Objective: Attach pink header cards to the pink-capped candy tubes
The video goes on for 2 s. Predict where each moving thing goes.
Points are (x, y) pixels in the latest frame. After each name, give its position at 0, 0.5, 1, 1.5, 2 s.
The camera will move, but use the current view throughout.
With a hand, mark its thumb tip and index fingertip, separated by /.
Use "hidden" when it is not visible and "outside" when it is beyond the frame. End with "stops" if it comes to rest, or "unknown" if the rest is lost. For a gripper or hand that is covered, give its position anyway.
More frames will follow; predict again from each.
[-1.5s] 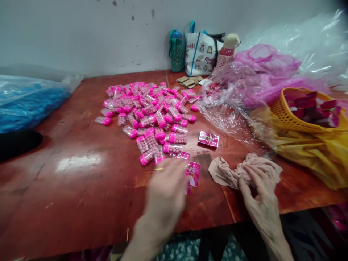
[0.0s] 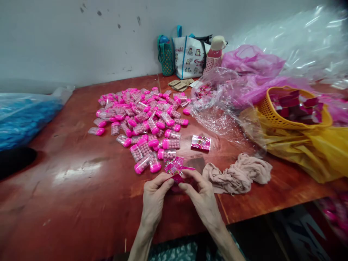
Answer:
pink printed header card: (178, 178) (171, 180) (170, 170) (167, 181) (166, 179)
left hand: (175, 180)/(178, 181) (171, 177)/(169, 179) (166, 176)/(159, 168) (165, 187)/(160, 183) (164, 186)/(162, 182)
right hand: (180, 183)/(179, 175) (174, 185)/(173, 194) (175, 179)/(172, 191) (171, 187)/(166, 190) (172, 183)/(168, 189)

